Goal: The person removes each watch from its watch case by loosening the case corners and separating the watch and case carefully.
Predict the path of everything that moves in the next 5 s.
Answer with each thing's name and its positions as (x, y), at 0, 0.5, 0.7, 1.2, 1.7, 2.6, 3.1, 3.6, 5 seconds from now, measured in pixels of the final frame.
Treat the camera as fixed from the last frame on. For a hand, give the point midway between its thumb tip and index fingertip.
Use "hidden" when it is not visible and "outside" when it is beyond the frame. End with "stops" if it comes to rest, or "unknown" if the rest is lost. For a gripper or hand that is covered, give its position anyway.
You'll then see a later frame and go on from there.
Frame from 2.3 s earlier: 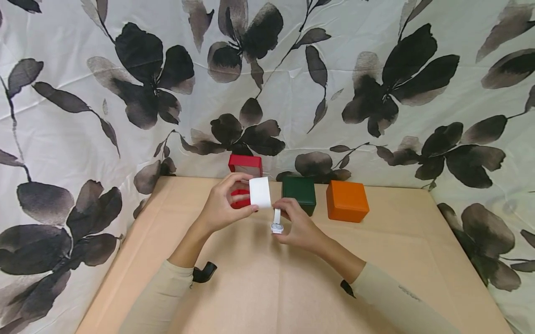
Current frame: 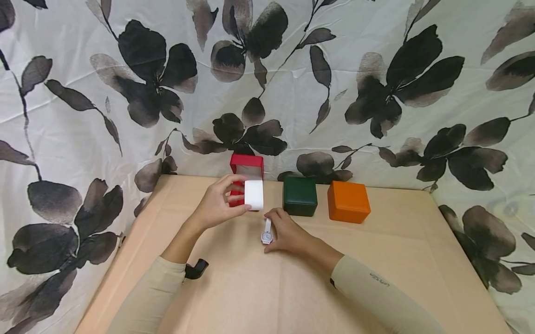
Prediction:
white watch cushion: (253, 195) (251, 193) (249, 192) (247, 190) (243, 189) (242, 188) (243, 187) (244, 188) (247, 193)
left hand: (255, 195) (252, 193) (252, 192) (249, 190) (245, 190) (245, 187) (246, 187) (247, 187) (250, 192)
right hand: (270, 234) (273, 230) (274, 223) (274, 206) (270, 198) (265, 189) (264, 191) (264, 189) (265, 193)

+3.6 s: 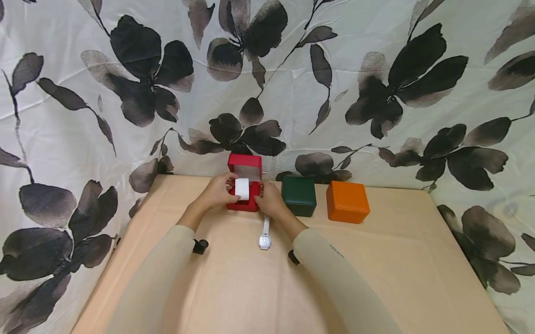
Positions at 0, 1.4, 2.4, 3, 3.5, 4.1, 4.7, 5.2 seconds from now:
left hand: (245, 188) (248, 193) (249, 194) (250, 191) (252, 190) (264, 193) (282, 205) (289, 206)
right hand: (263, 190) (264, 194) (264, 193) (265, 190) (274, 181) (299, 181) (313, 187) (315, 192)

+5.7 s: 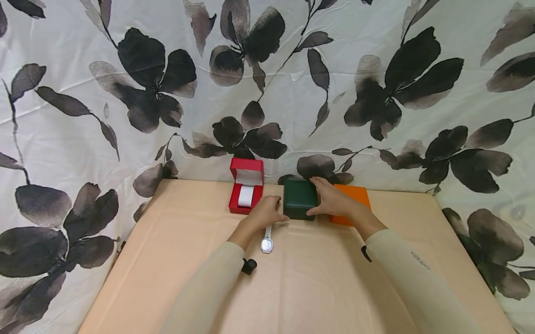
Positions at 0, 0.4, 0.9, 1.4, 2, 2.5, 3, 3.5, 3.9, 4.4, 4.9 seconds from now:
right hand: (314, 196) (314, 198) (312, 198) (313, 198) (313, 198) (313, 197) (314, 195) (314, 192) (314, 190) (314, 186) (314, 184)

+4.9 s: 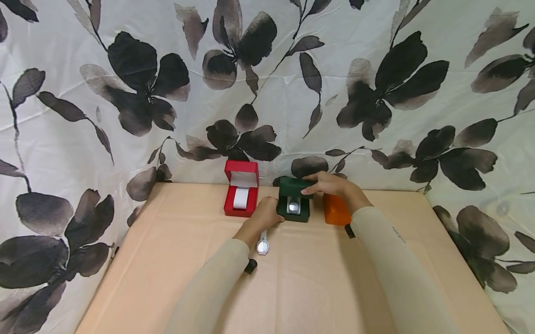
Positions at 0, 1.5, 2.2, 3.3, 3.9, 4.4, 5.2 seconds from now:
left hand: (289, 215) (288, 216) (288, 216) (289, 203) (291, 197) (295, 201) (297, 202)
right hand: (308, 185) (314, 170) (315, 165) (315, 166) (321, 177) (318, 192) (313, 200)

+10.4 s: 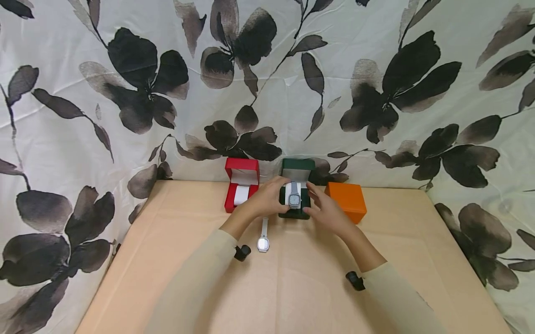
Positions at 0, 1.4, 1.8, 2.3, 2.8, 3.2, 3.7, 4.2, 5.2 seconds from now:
square watch with grey-blue strap: (294, 198) (293, 202) (291, 205) (293, 206) (293, 207) (292, 208) (290, 212) stops
white watch cushion: (290, 194) (288, 196) (285, 197) (287, 200) (285, 200) (284, 201) (283, 205) stops
left hand: (297, 194) (294, 197) (292, 200) (293, 202) (291, 204) (290, 205) (288, 207) stops
right hand: (312, 195) (303, 199) (300, 202) (295, 203) (293, 204) (292, 205) (291, 208) stops

